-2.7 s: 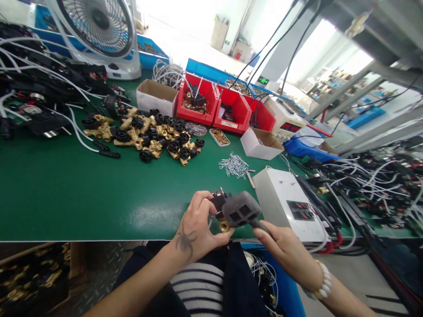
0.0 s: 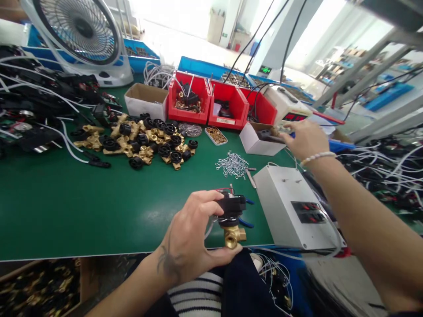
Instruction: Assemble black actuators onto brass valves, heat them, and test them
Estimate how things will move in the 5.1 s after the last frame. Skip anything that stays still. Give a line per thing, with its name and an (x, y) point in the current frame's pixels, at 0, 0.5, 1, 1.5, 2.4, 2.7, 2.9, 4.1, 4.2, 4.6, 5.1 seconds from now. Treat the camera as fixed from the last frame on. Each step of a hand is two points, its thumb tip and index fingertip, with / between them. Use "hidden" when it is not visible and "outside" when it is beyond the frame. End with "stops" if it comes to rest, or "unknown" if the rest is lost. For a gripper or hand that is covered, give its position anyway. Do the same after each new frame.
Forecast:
black actuator with brass valve attached: (231, 217) (267, 234) (277, 237) (239, 228) (257, 237) (240, 240) (233, 227) (253, 248) (253, 249) (254, 250) (240, 231)
left hand: (232, 241)/(225, 215) (275, 274)/(263, 240) (258, 241)/(273, 246) (218, 203)/(234, 193) (259, 253)/(231, 184) (235, 212)/(238, 203) (232, 211)/(226, 196) (270, 281)/(242, 217) (270, 281)/(244, 217) (267, 281)/(248, 216) (235, 214)/(237, 206)
right hand: (274, 134)/(278, 137) (274, 242)/(263, 192) (282, 238)/(282, 203) (251, 260)/(283, 209) (253, 257)/(234, 253) (253, 262)/(230, 299) (289, 185)/(287, 179) (285, 172)/(284, 179) stops

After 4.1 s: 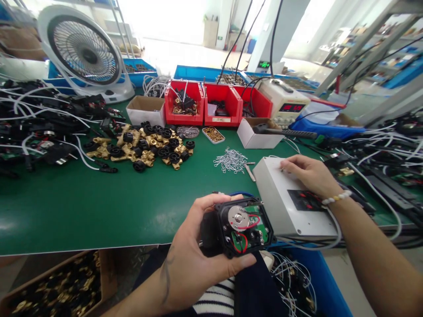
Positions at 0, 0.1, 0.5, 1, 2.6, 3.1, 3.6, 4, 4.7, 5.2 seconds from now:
black actuator with brass valve attached: (238, 228) (238, 228) (239, 230) (228, 215) hidden hidden (227, 211) (224, 213) (226, 219) (227, 223)
left hand: (253, 255)/(228, 202) (253, 255)/(230, 201) (251, 256)/(233, 200) (219, 198)/(228, 194) unknown
right hand: (279, 161)/(281, 168) (279, 161)/(281, 169) (278, 160)/(281, 170) (279, 162)/(281, 169) (280, 157)/(284, 172) (280, 161)/(280, 171) (280, 162)/(282, 170) (277, 162)/(280, 170) (262, 254)/(262, 198) (224, 280)/(226, 211)

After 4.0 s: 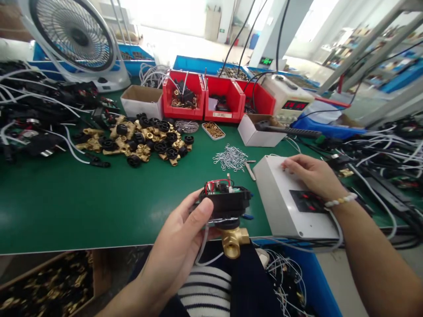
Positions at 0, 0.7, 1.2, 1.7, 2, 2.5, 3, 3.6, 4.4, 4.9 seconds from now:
black actuator with brass valve attached: (226, 214) (228, 221) (230, 226) (227, 225) (225, 225) (221, 220) (219, 218) (218, 209) (196, 220) (203, 218)
left hand: (210, 196)/(219, 190) (209, 195)/(229, 192) (211, 196)/(236, 196) (208, 198)/(229, 188) (207, 199)/(229, 192) (203, 200)/(218, 186) (199, 200)/(208, 182) (196, 188)/(216, 185) (193, 199)/(218, 211) (187, 201)/(221, 209)
right hand: (281, 160)/(283, 169) (270, 263)/(271, 200) (225, 292)/(230, 215) (227, 265)/(222, 225) (229, 261)/(222, 229) (226, 288)/(242, 232) (257, 267)/(261, 236) (278, 163)/(279, 168) (279, 157)/(281, 166) (282, 161)/(281, 167)

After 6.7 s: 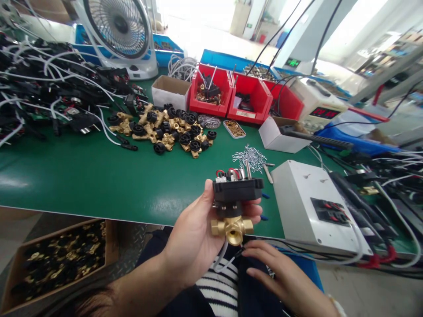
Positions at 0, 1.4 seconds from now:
black actuator with brass valve attached: (235, 203) (220, 203)
right hand: (250, 270)/(241, 260) (240, 258)/(232, 250)

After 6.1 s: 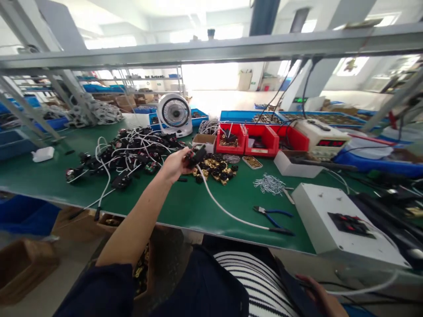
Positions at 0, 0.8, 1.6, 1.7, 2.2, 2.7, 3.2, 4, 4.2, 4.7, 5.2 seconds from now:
black actuator with white lead: (196, 158) (203, 192) (203, 192) (203, 192) (203, 192) (203, 191) (225, 203) (277, 244) (276, 245) stops
white test cable with black connector: (390, 280) (407, 286) outside outside outside hidden hidden hidden hidden hidden hidden
left hand: (188, 147)/(193, 153) (263, 232)/(260, 233) (291, 258)/(290, 255) (290, 257)/(289, 253) (279, 256)/(295, 255) (213, 191)/(204, 185) (228, 210)/(220, 188) (274, 277)/(274, 220) (271, 274)/(271, 221) (253, 238)/(256, 235) (256, 246)/(263, 236)
right hand: (303, 272)/(295, 276) (334, 260)/(315, 251) (354, 269)/(331, 261) (354, 268)/(331, 261) (343, 262)/(323, 261) (304, 294)/outside (328, 190)/(325, 193) unknown

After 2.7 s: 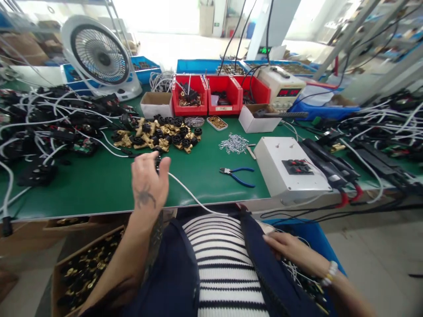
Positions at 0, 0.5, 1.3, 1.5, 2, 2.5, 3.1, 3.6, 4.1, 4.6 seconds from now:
black actuator with white lead: (156, 164) (187, 172) (233, 208) (232, 209) (232, 207) (232, 211) (215, 217) (217, 201) (197, 181) hidden
brass valve with black round mount: hidden hidden hidden hidden hidden hidden hidden (157, 144) (189, 167) (220, 199)
left hand: (169, 160)/(160, 156) (192, 178)/(180, 156) (233, 237)/(230, 181) (230, 236)/(228, 182) (211, 205)/(213, 201) (214, 212)/(219, 202) (216, 202)/(214, 203) (168, 152)/(162, 146) (194, 177)/(191, 157) (224, 216)/(220, 182)
right hand: (262, 232)/(269, 249) (286, 138)/(283, 141) unknown

